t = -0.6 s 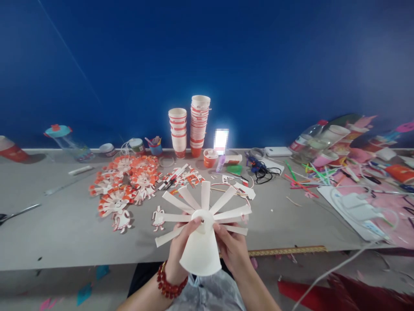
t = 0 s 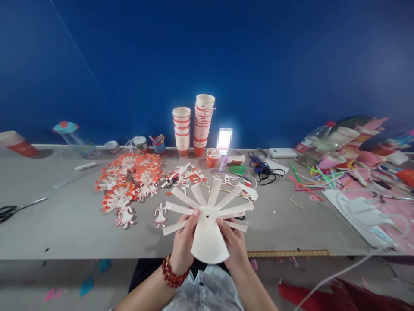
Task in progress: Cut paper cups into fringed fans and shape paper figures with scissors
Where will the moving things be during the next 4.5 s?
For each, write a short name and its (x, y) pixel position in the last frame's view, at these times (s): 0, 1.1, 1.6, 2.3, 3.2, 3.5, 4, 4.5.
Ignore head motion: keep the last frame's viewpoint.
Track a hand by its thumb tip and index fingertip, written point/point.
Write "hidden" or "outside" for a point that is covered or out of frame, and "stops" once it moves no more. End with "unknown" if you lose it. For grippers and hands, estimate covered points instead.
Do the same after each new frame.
orange and white paper cup cut into a fan: (208, 219) (204, 219) (217, 210) (217, 208) (206, 213) (201, 211) (199, 207) (197, 210)
right hand: (217, 218)/(215, 214) (214, 218)/(212, 215) (223, 213)/(224, 211) (227, 215)/(222, 215) (218, 225)/(210, 225) (211, 223)/(202, 223) (207, 217)/(197, 215) (210, 226)/(199, 215)

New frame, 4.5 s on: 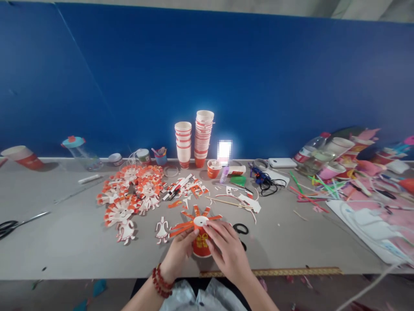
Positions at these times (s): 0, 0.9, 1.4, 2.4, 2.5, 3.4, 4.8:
orange and white paper cup cut into a fan: (201, 224) (198, 230) (199, 229) (199, 233) stops
left hand: (199, 230)/(205, 224) (183, 253)/(193, 241) (191, 238)/(202, 230) (197, 231)/(196, 235) (197, 231)/(196, 234) (195, 230)/(195, 233) (197, 237)/(197, 242)
right hand: (214, 241)/(202, 229) (212, 238)/(200, 231) (207, 239)/(199, 231) (204, 237)/(201, 236) (202, 235)/(201, 236) (204, 234)/(202, 236) (201, 237)/(203, 241)

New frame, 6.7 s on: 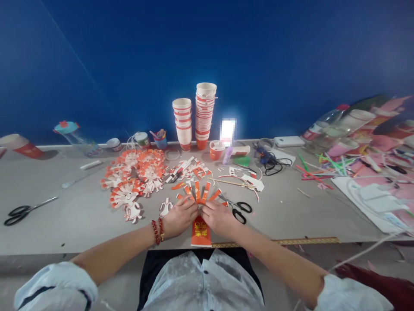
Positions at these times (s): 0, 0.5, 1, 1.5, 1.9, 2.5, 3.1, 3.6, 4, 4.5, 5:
orange and white paper cup cut into a fan: (201, 212) (202, 214) (202, 214) (203, 213) (202, 213) (203, 213) (196, 190) (210, 196) (209, 195) (214, 193) (210, 188)
left hand: (194, 215)/(194, 215) (203, 215)/(200, 216) (202, 213)/(201, 216) (201, 214)/(200, 215) (201, 214)/(200, 216) (202, 212)/(204, 216) (196, 198)/(197, 198) (201, 207)/(202, 202) (210, 206)/(214, 204) (206, 204)/(210, 207) (206, 205)/(206, 217)
right hand: (203, 215)/(205, 218) (207, 212)/(207, 214) (204, 211)/(207, 214) (205, 212)/(206, 214) (205, 213)/(206, 215) (204, 213)/(206, 215) (232, 230)/(226, 206) (216, 214)/(219, 223) (219, 209)/(221, 221) (223, 208)/(226, 220) (213, 211)/(214, 223)

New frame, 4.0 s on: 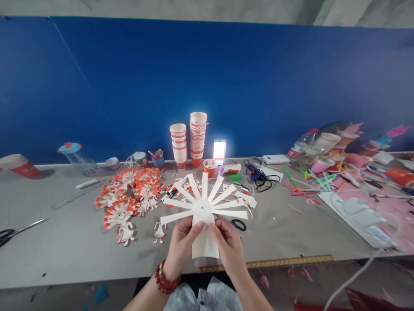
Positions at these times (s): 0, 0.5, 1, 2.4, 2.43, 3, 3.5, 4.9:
orange and white paper cup cut into a fan: (202, 211) (207, 209) (203, 204) (199, 211) (200, 212) (206, 212) (195, 203) (210, 194)
left hand: (203, 222)/(207, 220) (199, 220)/(203, 223) (199, 221)/(200, 234) (200, 221)/(204, 215) (201, 222)/(204, 216) (203, 223)/(207, 217) (202, 218)/(201, 213) (206, 223)/(202, 228)
right hand: (211, 225)/(214, 237) (215, 223)/(218, 237) (206, 226)/(208, 240) (210, 228)/(213, 243) (210, 227)/(212, 240) (210, 220)/(208, 220) (201, 239)/(202, 239) (214, 219)/(219, 233)

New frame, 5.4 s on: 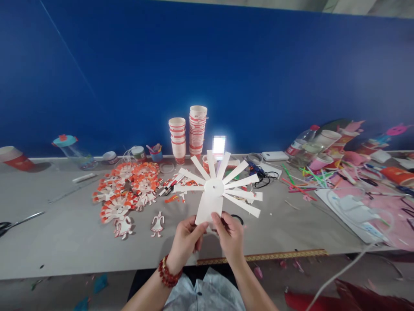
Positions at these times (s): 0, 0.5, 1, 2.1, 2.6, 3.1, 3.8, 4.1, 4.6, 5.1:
orange and white paper cup cut into a fan: (213, 189) (215, 191) (210, 188) (204, 211) (204, 212) (203, 213) (203, 217) (203, 215) (202, 215) (199, 217)
left hand: (209, 222)/(206, 231) (207, 223)/(209, 234) (199, 219)/(202, 237) (204, 222)/(206, 211) (198, 216)/(198, 212) (196, 215)/(197, 210) (193, 210)/(198, 215) (195, 209)/(199, 210) (196, 210)/(199, 212) (193, 207)/(196, 207)
right hand: (214, 215)/(215, 228) (213, 215)/(213, 226) (211, 215)/(211, 224) (210, 217)/(206, 211) (209, 218)/(207, 210) (209, 219)/(207, 209) (212, 215)/(208, 209) (211, 213)/(207, 206) (209, 213)/(206, 206) (208, 213)/(205, 209)

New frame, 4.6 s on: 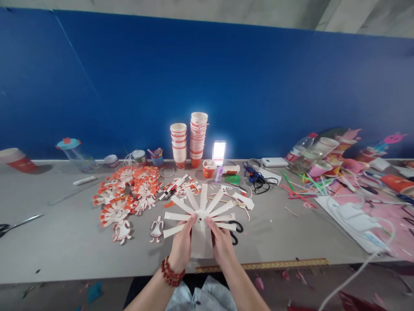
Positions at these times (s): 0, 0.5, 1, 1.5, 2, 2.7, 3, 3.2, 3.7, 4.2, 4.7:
left hand: (195, 214)/(198, 217) (192, 211)/(196, 212) (194, 217)/(197, 219) (197, 222)/(198, 215) (197, 222)/(196, 216) (197, 221)/(198, 216) (198, 222)/(198, 217) (197, 222)/(196, 218) stops
right hand: (208, 218)/(206, 210) (207, 218)/(205, 214) (210, 216)/(206, 210) (209, 218)/(207, 213) (206, 220)/(203, 219) (207, 221)/(204, 220) (207, 221)/(204, 219) (207, 222)/(204, 218) (213, 220)/(209, 215) (212, 220)/(207, 216) (212, 220)/(206, 217)

